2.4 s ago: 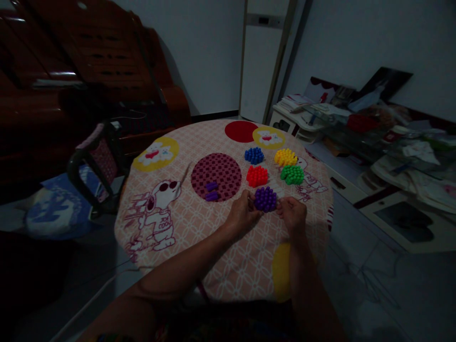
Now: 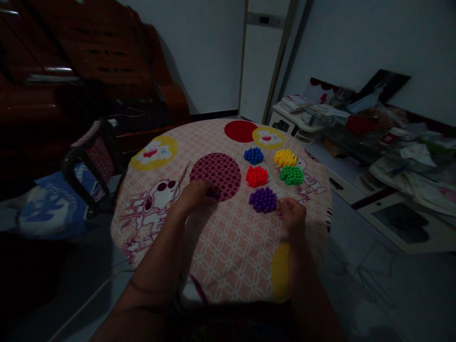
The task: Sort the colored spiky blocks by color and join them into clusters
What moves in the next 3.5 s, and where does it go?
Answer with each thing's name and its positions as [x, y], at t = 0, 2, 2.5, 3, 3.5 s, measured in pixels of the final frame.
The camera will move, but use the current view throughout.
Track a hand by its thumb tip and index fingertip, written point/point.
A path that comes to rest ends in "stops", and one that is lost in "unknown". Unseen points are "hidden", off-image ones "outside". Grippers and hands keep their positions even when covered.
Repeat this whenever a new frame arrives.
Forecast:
purple block: [212, 194] [252, 198] hidden hidden hidden
cluster of purple blocks: [264, 199] [264, 199] [266, 194] [247, 188] [223, 196]
cluster of red blocks: [256, 177] [256, 177] [256, 177] [234, 161] [224, 149]
cluster of green blocks: [291, 176] [291, 176] [291, 176] [253, 171] [217, 173]
left hand: [213, 199]/[212, 193] [244, 195]/[246, 194] [270, 218]/[278, 206] [235, 181]/[235, 163] [212, 159]/[205, 145]
right hand: [280, 199]/[278, 205] [285, 200]/[278, 197] [304, 177]/[305, 175] [249, 168]/[251, 160] [267, 147]/[268, 143]

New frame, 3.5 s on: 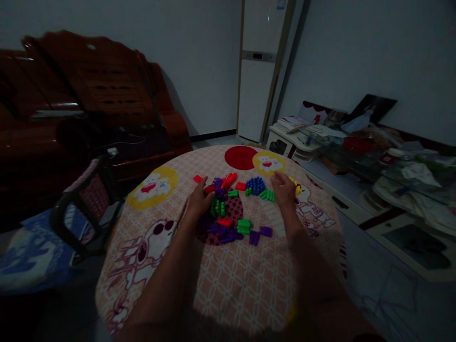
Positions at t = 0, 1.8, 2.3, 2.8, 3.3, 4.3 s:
cluster of red blocks: [227, 181] [233, 183] [228, 202] [230, 204] hidden hidden
cluster of green blocks: [219, 206] [198, 219] [204, 221] [206, 220] hidden hidden
cluster of blue blocks: [256, 185] [231, 193] [213, 200] [209, 201] hidden hidden
cluster of yellow blocks: [294, 187] hidden [217, 209] [218, 208] hidden hidden
left hand: [214, 192]/[207, 178] [228, 211]/[234, 202] [206, 190]/[208, 183] [191, 197]/[187, 189] [210, 193]/[210, 186] [225, 231]/[224, 212]
right hand: [271, 180]/[271, 174] [242, 176]/[241, 174] [233, 206]/[231, 207] [245, 200]/[241, 192] [246, 182]/[241, 184] [240, 186]/[235, 178]

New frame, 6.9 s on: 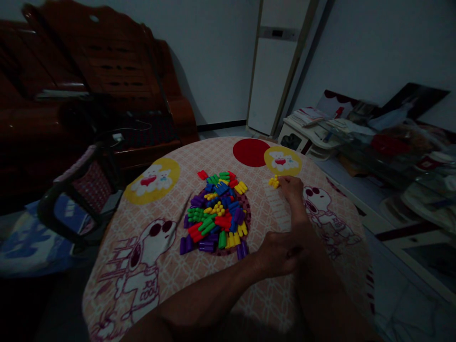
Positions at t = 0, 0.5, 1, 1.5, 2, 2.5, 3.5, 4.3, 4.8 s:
yellow block: [242, 188] [242, 188] [242, 188] [241, 187] [282, 179] [274, 179] stops
yellow block: hidden hidden hidden hidden hidden hidden [210, 202] [216, 200] [218, 198]
left hand: [306, 254]/[296, 256] [305, 254]/[297, 257] [305, 254]/[297, 256] [303, 249]/[300, 250] [293, 234]/[288, 239] [281, 237]/[277, 238] [202, 195]/[205, 187] [216, 199]/[217, 196] [220, 203]/[221, 200]
right hand: [279, 177]/[278, 182] [281, 178]/[278, 184] [283, 175]/[279, 179] [241, 194]/[238, 194] [288, 180]/[284, 176] [275, 185]/[272, 184] [242, 210]/[237, 212] [232, 200]/[232, 203] [236, 198]/[235, 200]

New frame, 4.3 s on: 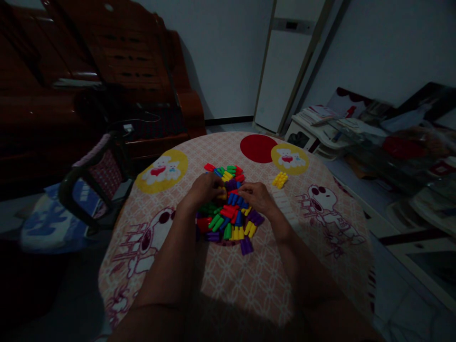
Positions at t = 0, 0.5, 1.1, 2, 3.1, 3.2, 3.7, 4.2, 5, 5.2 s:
yellow block: [222, 193] [224, 191] [244, 182] [293, 181] [287, 182] [287, 181] [287, 182] hidden hidden hidden
yellow block: hidden hidden [211, 182] [211, 182] [211, 182] [211, 182] [207, 175] [249, 180] [268, 170] [274, 173]
left hand: [223, 192]/[223, 190] [226, 196]/[227, 194] [243, 182]/[248, 179] [248, 185]/[252, 180] [205, 171]/[207, 166] [206, 174]/[208, 170] [211, 176]/[209, 171] [250, 183]/[248, 176] [264, 170]/[267, 166] [271, 173]/[275, 168]
right hand: [238, 194]/[238, 197] [242, 192]/[241, 194] [244, 185]/[241, 181] [294, 183]/[293, 175] [290, 184]/[286, 170] [290, 183]/[288, 170] [294, 179]/[291, 169] [254, 183]/[250, 178] [299, 179]/[299, 174] [296, 180]/[295, 176]

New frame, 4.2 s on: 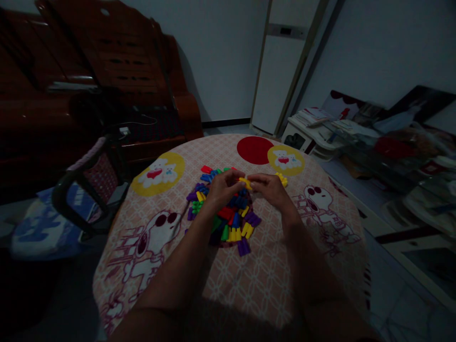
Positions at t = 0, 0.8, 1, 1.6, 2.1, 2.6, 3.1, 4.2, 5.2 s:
yellow block: [246, 181] [265, 172] [270, 175] [271, 179] [271, 179] hidden hidden hidden hidden
yellow block: [225, 180] [225, 180] [225, 180] [225, 180] [245, 184] [266, 187] [266, 189] [269, 181] hidden
yellow block: [216, 191] [216, 191] [216, 191] [216, 191] [216, 191] [216, 191] [216, 191] [216, 191] [240, 187]
left hand: [247, 185]/[244, 178] [261, 171]/[263, 168] [268, 175]/[272, 170] [269, 174]/[273, 165] [230, 181]/[227, 178] [267, 190]/[269, 186] [262, 191]/[266, 186] [270, 187]/[268, 177] [238, 187]/[236, 185]
right hand: [251, 185]/[247, 180] [295, 180]/[295, 175] [292, 181]/[291, 177] stops

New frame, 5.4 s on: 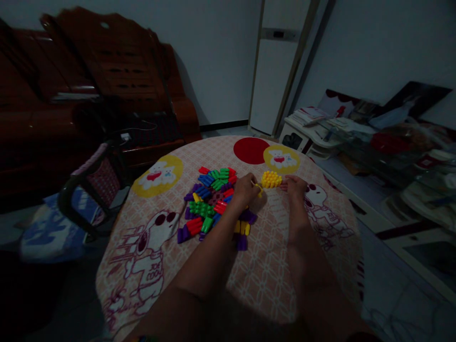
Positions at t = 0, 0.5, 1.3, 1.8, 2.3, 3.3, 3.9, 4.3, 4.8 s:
yellow block: [259, 188] [271, 188] [272, 188] hidden hidden hidden hidden hidden hidden
yellow block: [243, 206] [243, 206] [243, 206] [243, 206] [247, 204] [254, 200] [260, 188] [265, 186] [265, 185]
left hand: [256, 189]/[257, 184] [274, 196]/[271, 187] [246, 186]/[246, 180] [228, 191]/[231, 189] [237, 207]/[243, 204] [251, 203]/[253, 198] [263, 192]/[259, 190] [267, 193]/[263, 186] [258, 190]/[258, 182]
right hand: [286, 180]/[285, 177] [286, 181]/[285, 177] [282, 186]/[282, 190] [279, 187]/[278, 192] [282, 184]/[282, 189] stops

